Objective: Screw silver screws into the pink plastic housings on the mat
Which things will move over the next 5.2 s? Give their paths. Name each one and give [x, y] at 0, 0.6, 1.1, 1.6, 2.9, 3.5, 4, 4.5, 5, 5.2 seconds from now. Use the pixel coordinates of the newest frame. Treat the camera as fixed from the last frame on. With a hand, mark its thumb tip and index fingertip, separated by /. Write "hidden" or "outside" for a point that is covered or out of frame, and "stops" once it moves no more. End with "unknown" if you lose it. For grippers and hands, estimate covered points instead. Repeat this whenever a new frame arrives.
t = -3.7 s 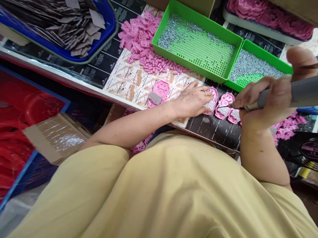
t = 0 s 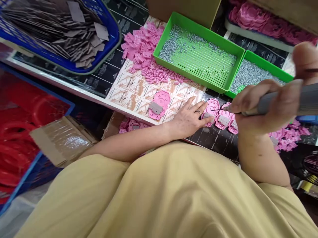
gray electric screwdriver: [281, 102] [266, 102] [314, 92] outside [283, 107] [262, 105] outside outside outside outside
pink housing with gray plate: [158, 105] [158, 105] [162, 101] [192, 107] [200, 106] [201, 105] [200, 106] stops
left hand: [206, 124]/[213, 117] [205, 121]/[213, 117] [166, 117]/[177, 107] [186, 119]/[193, 114] [199, 116]/[197, 111] stops
right hand: [292, 93]/[310, 60] [228, 100]/[236, 84] unknown

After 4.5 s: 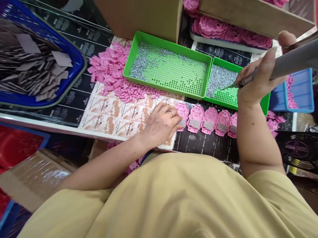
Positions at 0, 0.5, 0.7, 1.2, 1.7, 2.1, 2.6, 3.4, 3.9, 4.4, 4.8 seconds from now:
gray electric screwdriver: [283, 66] [280, 64] [270, 76] [221, 131] [212, 133] [222, 129] [299, 65] [288, 76] [295, 83] [274, 103] [240, 142]
pink housing with gray plate: [181, 116] [181, 116] [180, 118] [180, 116] [180, 116] [181, 116] [182, 119] [182, 125] [182, 125] [182, 125] [183, 117]
left hand: [182, 123]/[180, 122] [181, 124]/[180, 122] [181, 124]/[179, 121] [183, 125]/[179, 121] [182, 124]/[179, 121] [182, 123]/[177, 122] [182, 127]/[181, 123] [213, 96]/[211, 94] [221, 90]/[217, 93] [201, 116]/[193, 114] [197, 127]/[187, 121]
right hand: [273, 52]/[274, 44] [270, 43]/[265, 45] unknown

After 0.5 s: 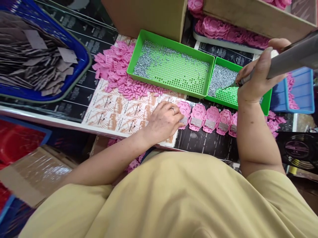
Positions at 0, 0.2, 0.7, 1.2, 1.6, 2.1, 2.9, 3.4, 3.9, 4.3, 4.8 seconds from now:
gray electric screwdriver: [281, 65] [271, 75] [224, 125] [216, 127] [225, 122] [298, 66] [288, 76] [294, 83] [275, 101] [243, 134] [231, 152]
pink housing with gray plate: [183, 114] [182, 115] [183, 113] [183, 113] [183, 114] [184, 117] [184, 123] [184, 123] [184, 123] [185, 115] [183, 116]
left hand: [182, 122]/[181, 120] [183, 123]/[181, 119] [184, 124]/[180, 119] [184, 122]/[180, 120] [183, 122]/[178, 120] [184, 126]/[182, 122] [214, 96]/[212, 94] [222, 90]/[218, 93] [203, 115]/[194, 112] [198, 125]/[189, 120] [196, 126]/[188, 124]

